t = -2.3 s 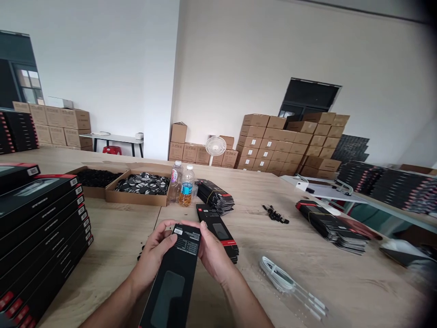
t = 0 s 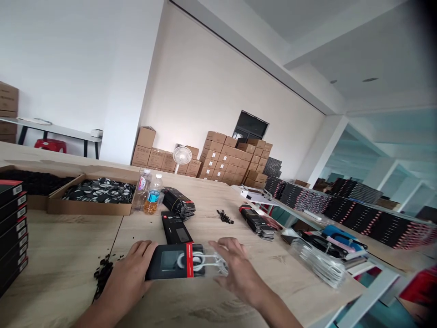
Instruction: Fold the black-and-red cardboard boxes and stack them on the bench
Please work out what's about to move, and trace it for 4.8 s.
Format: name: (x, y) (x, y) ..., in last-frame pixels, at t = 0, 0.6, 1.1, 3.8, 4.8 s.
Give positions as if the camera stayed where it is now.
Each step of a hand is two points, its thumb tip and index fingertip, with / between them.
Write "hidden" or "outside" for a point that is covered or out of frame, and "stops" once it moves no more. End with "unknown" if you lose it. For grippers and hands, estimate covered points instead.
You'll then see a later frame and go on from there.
black-and-red cardboard box: (173, 261) (180, 268) (177, 282) outside outside
black-and-red cardboard box: (176, 230) (176, 230) (176, 230) (183, 232) (133, 199)
white cable in clear tray: (203, 261) (177, 265) (179, 280) hidden hidden
left hand: (145, 274)/(158, 245) (170, 266)/(169, 238) (166, 263)/(178, 257) outside (138, 226)/(139, 220)
right hand: (215, 280)/(206, 242) (191, 260)/(204, 232) (200, 264)/(196, 262) (184, 231)/(188, 226) (164, 244)/(159, 240)

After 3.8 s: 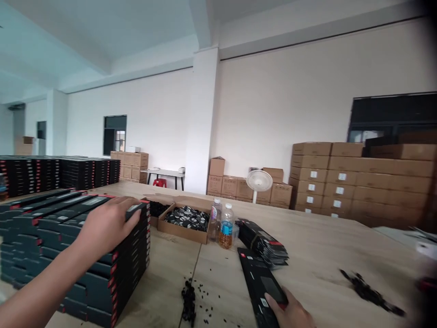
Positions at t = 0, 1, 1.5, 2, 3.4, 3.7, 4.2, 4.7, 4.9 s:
black-and-red cardboard box: (113, 211) (127, 212) stops
black-and-red cardboard box: (263, 287) (201, 230) (197, 229) (196, 232) (202, 243) (202, 270) (204, 314) (210, 310) (222, 305)
left hand: (139, 211)/(138, 204) (208, 259)/(209, 253) (200, 265)/(200, 256) (204, 264)/(207, 260) (214, 276)/(219, 283) (208, 263)/(218, 265) (219, 279)/(231, 299) (211, 270)/(237, 317) (219, 273)/(231, 302)
right hand: (268, 288)/(275, 284) (238, 294)/(232, 286) (195, 295)/(190, 291) (221, 301)/(217, 306) (221, 271)/(222, 269) (215, 276)/(216, 291) (228, 269)/(229, 264) (236, 278)/(223, 289) (235, 268)/(230, 268)

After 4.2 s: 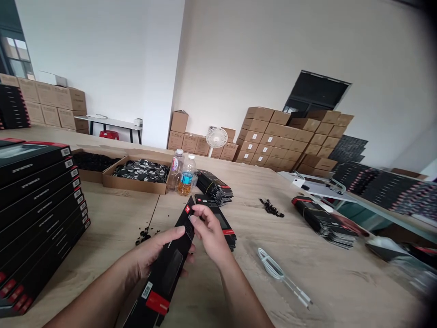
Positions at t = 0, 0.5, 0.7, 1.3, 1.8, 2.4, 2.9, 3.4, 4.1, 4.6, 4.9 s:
black-and-red cardboard box: (166, 269) (170, 267) (185, 256) (179, 248) (174, 258) (166, 272) (171, 274) (175, 272) (210, 296) (215, 273) (209, 251)
white cable in clear tray: (281, 276) (281, 276) (281, 276) (281, 276) (281, 276) (281, 276) (281, 276) (281, 276) (284, 277) (291, 271) (268, 276)
left hand: (183, 226)/(193, 239) (174, 220)/(199, 255) (183, 222)/(193, 241) (179, 218)/(178, 225) (177, 213)/(174, 204) (181, 227)/(186, 223) (183, 233)/(185, 212) (184, 224)/(187, 213) (176, 260)/(203, 241) (180, 273)/(209, 249) (179, 256)/(197, 232)
right hand: (193, 215)/(193, 210) (202, 223)/(186, 233) (200, 214)/(194, 213) (185, 219)/(185, 210) (185, 220)/(186, 207) (192, 218)/(194, 219) (192, 221)/(194, 225) (197, 213)/(187, 214) (296, 295)/(299, 274) (307, 302)/(299, 274) (303, 319)/(286, 267)

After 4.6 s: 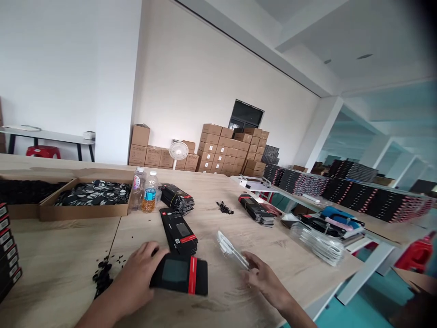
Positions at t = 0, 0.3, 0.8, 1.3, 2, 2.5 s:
black-and-red cardboard box: (178, 273) (172, 256) (185, 245) (179, 270) (184, 285) (187, 288)
white cable in clear tray: (234, 251) (218, 261) (177, 249) (178, 267) (192, 290) (199, 299)
left hand: (146, 286)/(172, 254) (144, 271)/(161, 242) (168, 269)/(164, 242) (169, 264)/(178, 241) (167, 272)/(170, 259) (180, 253)/(192, 253)
right hand: (242, 270)/(239, 252) (239, 283)/(229, 249) (193, 246)/(216, 218) (197, 254)/(191, 243) (197, 269)/(197, 264) (193, 255)/(193, 254)

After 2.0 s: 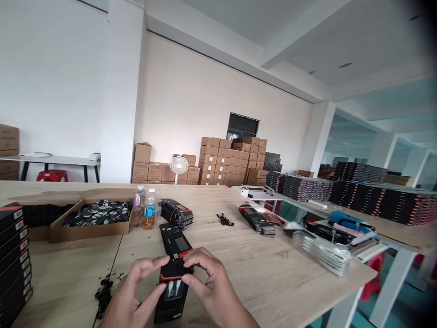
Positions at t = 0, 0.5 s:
left hand: (159, 280)/(162, 268) (169, 261)/(180, 261)
right hand: (184, 275)/(184, 270) (180, 262)/(180, 262)

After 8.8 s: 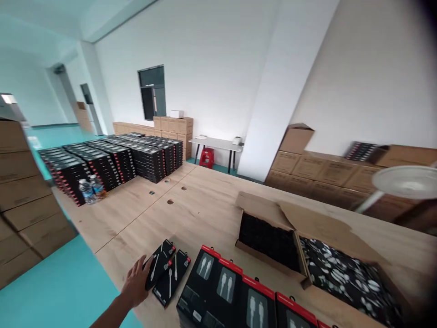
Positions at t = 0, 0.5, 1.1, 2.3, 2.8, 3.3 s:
black-and-red packaged cable box: (158, 262) (151, 250) (146, 251) hidden (196, 285) (205, 293)
black-and-red packaged cable box: (172, 277) (171, 269) (158, 261) hidden hidden hidden
left hand: (144, 291)/(153, 258) (152, 252)/(152, 253) (155, 260)/(157, 265) unknown

